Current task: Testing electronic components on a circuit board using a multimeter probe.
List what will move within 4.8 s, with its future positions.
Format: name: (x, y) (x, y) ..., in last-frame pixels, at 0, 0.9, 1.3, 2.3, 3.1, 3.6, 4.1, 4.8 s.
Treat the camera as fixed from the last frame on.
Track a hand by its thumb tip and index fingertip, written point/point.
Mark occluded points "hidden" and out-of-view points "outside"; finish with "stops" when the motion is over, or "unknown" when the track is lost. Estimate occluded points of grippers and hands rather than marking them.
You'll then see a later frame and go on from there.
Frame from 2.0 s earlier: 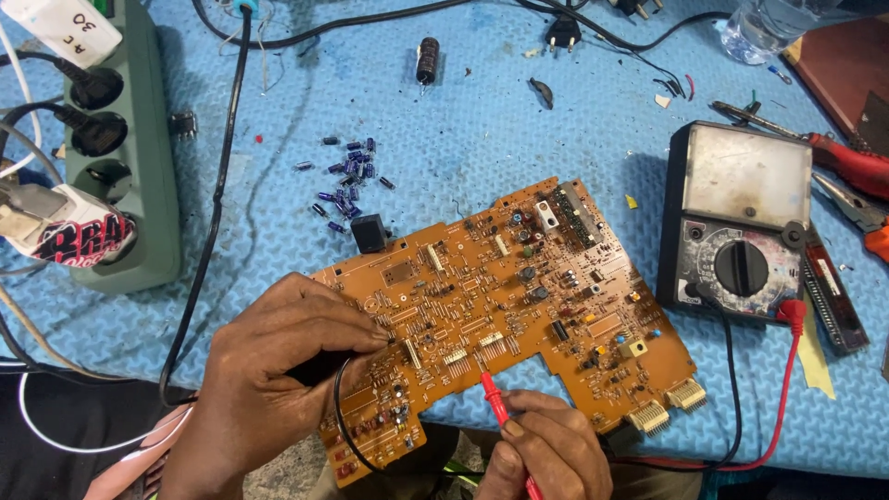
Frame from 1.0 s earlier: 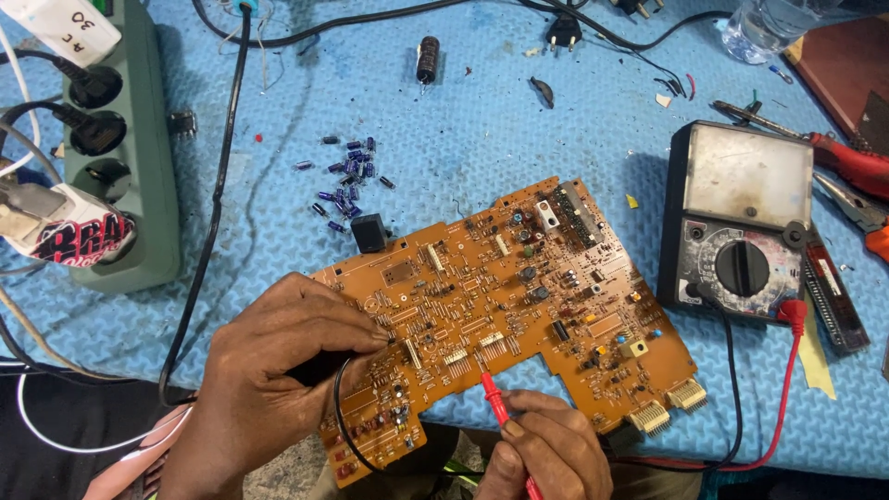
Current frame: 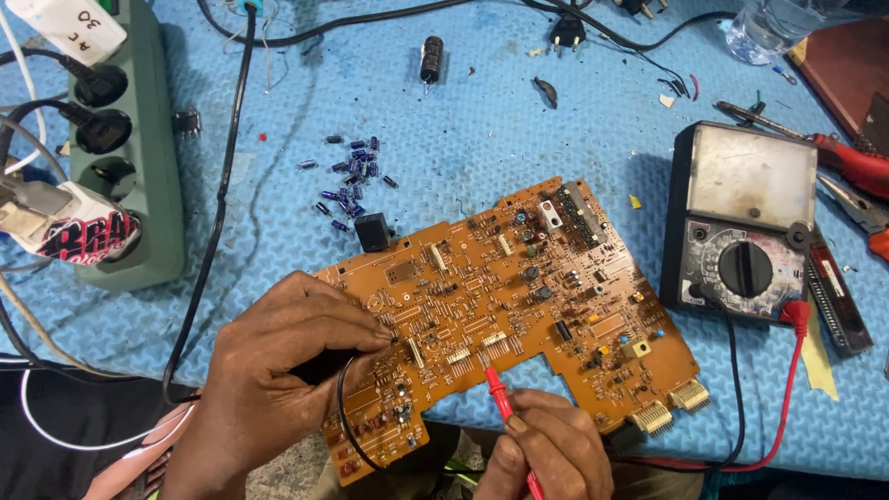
red multimeter probe: (506, 410) (563, 431) (531, 436) (514, 435) (512, 427) (495, 429) stops
right hand: (506, 438)/(514, 422) (563, 455)/(565, 435) (519, 451)/(528, 423) (495, 447)/(507, 421) (496, 434)/(508, 417) (485, 450)/(496, 430) (480, 454)/(491, 430) (479, 461)/(490, 436)

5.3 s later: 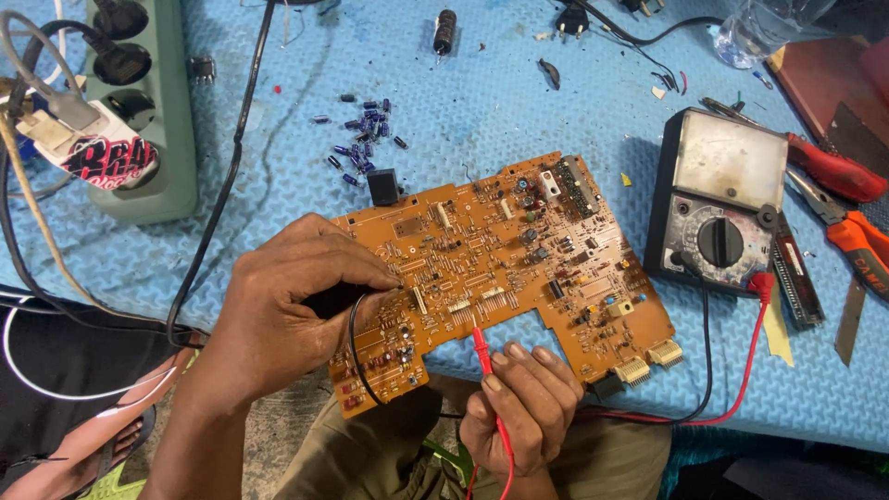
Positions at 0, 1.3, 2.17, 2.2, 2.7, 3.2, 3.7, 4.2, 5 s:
red multimeter probe: (490, 379) (490, 380) (490, 380) (490, 380) (490, 380) (490, 381) (491, 378) (513, 380) (515, 374)
right hand: (478, 404)/(489, 382) (478, 404)/(489, 382) (478, 405)/(491, 384) (478, 405)/(490, 383) (479, 406)/(491, 384) (479, 406)/(491, 384) (480, 400)/(492, 381) (502, 383)/(513, 371) (504, 374)/(515, 365)

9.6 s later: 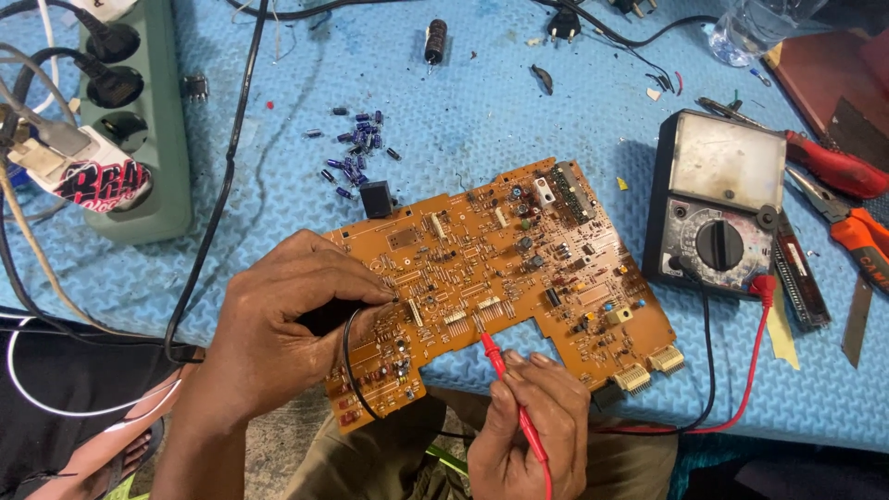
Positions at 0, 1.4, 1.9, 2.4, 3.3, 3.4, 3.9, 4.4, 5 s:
red multimeter probe: (508, 387) (505, 401) (505, 446) (505, 488) (488, 415) stops
right hand: (500, 389)/(510, 379) (498, 435)/(503, 408) unknown

